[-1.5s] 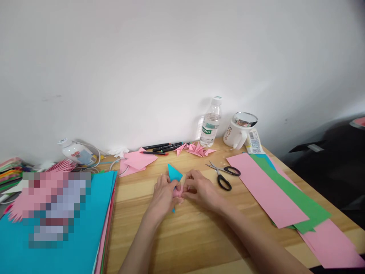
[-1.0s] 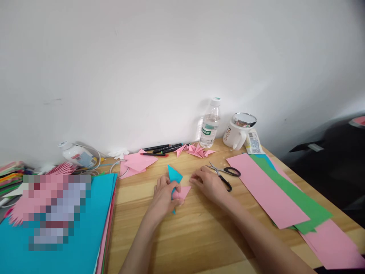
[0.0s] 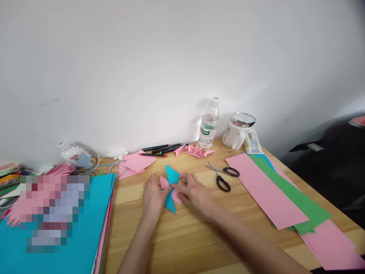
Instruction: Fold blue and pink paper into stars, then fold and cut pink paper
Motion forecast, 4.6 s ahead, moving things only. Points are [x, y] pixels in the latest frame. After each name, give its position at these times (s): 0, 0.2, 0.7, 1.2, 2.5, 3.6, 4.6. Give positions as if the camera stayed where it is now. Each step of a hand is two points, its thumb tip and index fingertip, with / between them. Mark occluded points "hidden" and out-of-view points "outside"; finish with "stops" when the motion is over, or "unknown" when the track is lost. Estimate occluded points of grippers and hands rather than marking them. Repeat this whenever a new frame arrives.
left hand: [168, 186]/[158, 175] [166, 187]/[158, 174] [174, 182]/[169, 182] [177, 179]/[175, 182] [175, 177]/[175, 177] [180, 183]/[177, 188] [176, 177]/[172, 187]
right hand: [179, 193]/[171, 186] [181, 193]/[171, 186] [182, 187]/[178, 169] [184, 177]/[185, 182] [180, 184]/[180, 185] [181, 182]/[187, 187] [180, 191]/[175, 195]

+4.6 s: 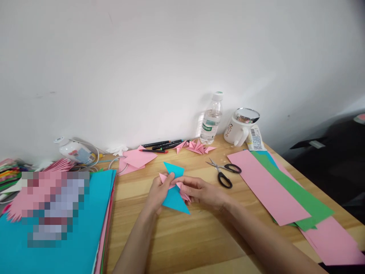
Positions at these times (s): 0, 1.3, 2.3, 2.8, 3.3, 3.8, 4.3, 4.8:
right hand: [182, 187]/[176, 191] [180, 187]/[184, 186] [179, 193]/[183, 192] [180, 184]/[177, 185] [182, 190]/[180, 184] [181, 190]/[186, 196] [178, 186]/[185, 192] [178, 186]/[187, 191]

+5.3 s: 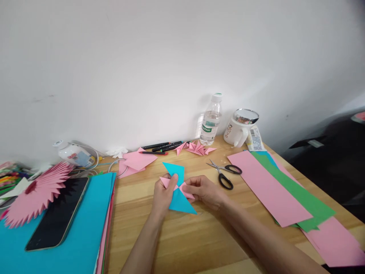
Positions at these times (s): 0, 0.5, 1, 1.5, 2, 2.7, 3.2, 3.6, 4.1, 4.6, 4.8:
left hand: [178, 175]/[174, 185] [182, 178]/[179, 182] [185, 184]/[188, 177] [185, 184]/[185, 185] [188, 184]/[187, 182] [185, 181]/[181, 190] [182, 183]/[179, 191] [177, 177]/[174, 188] [179, 175]/[177, 189] [173, 172]/[171, 187] [173, 172]/[172, 188]
right hand: [182, 187]/[184, 193] [181, 184]/[181, 182] [183, 181]/[181, 164] [187, 177]/[179, 167] [186, 177]/[182, 165] [186, 177]/[182, 166] [186, 180]/[181, 167] [183, 181]/[181, 177] [183, 184]/[182, 186] [185, 183]/[187, 190] [185, 183]/[184, 199]

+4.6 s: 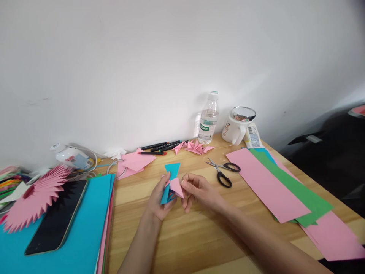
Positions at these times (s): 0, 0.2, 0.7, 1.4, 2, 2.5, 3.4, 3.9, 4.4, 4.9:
blue and pink origami star: [172, 183] [173, 184] [173, 186] [177, 189] [176, 188] [175, 187] [177, 187] [177, 187] [175, 187] [175, 185]
left hand: [171, 172]/[170, 187] [171, 172]/[170, 188] [170, 175]/[166, 190] [177, 177]/[173, 196] [176, 176]/[170, 192] [176, 177]/[171, 190] [178, 177]/[174, 189] [175, 178]/[173, 188] stops
right hand: [183, 183]/[185, 190] [183, 183]/[183, 199] [176, 185]/[186, 193] [177, 188]/[186, 192] [180, 188]/[186, 194] [182, 187]/[188, 197] [178, 186]/[188, 191] [181, 184]/[187, 193] [183, 182]/[185, 192] [179, 184]/[186, 191]

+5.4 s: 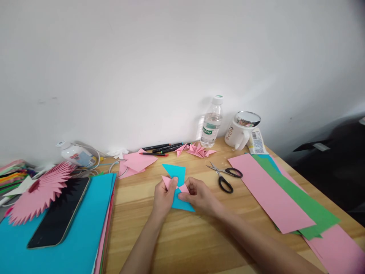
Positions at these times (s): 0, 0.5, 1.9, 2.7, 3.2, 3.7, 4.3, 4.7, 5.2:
blue and pink origami star: [179, 188] [182, 186] [184, 179] [186, 182] [183, 185] [186, 186] [184, 193] [174, 183] [173, 182]
left hand: [176, 177]/[172, 190] [176, 180]/[173, 194] [186, 183]/[183, 182] [187, 185]/[187, 186] [182, 181]/[179, 194] [186, 185]/[184, 196] [186, 183]/[177, 202] [176, 178]/[170, 193] [175, 177]/[172, 191]
right hand: [177, 197]/[186, 192] [184, 195]/[190, 191] [186, 176]/[186, 176] [186, 176]/[190, 182] [183, 180]/[189, 189] [186, 185]/[189, 191] [185, 199]/[183, 193] [185, 190]/[183, 187] [184, 186]/[180, 183]

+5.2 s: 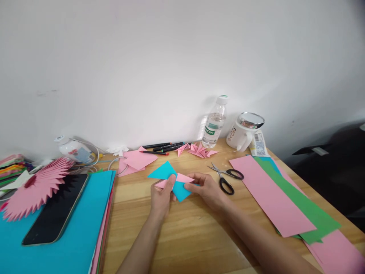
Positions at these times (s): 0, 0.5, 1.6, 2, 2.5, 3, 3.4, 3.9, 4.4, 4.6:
blue and pink origami star: [174, 181] [173, 183] [170, 183] [170, 183] [172, 181] [174, 180] [177, 181] [183, 195] [186, 199] [185, 198]
left hand: [177, 177]/[173, 191] [174, 175]/[176, 177] [170, 176]/[169, 173] [170, 176]/[169, 174] [175, 177]/[173, 176] [173, 177]/[169, 175] [176, 176]/[178, 178] [187, 188]/[189, 183] [191, 194]/[193, 193] [191, 192]/[193, 193]
right hand: [185, 186]/[182, 183] [183, 183]/[181, 176] [184, 180]/[176, 185] [183, 185]/[179, 188] [183, 188]/[179, 186] [183, 190]/[183, 193] [188, 192]/[182, 195] [193, 172]/[190, 165] [188, 182]/[187, 179] [189, 182]/[189, 181]

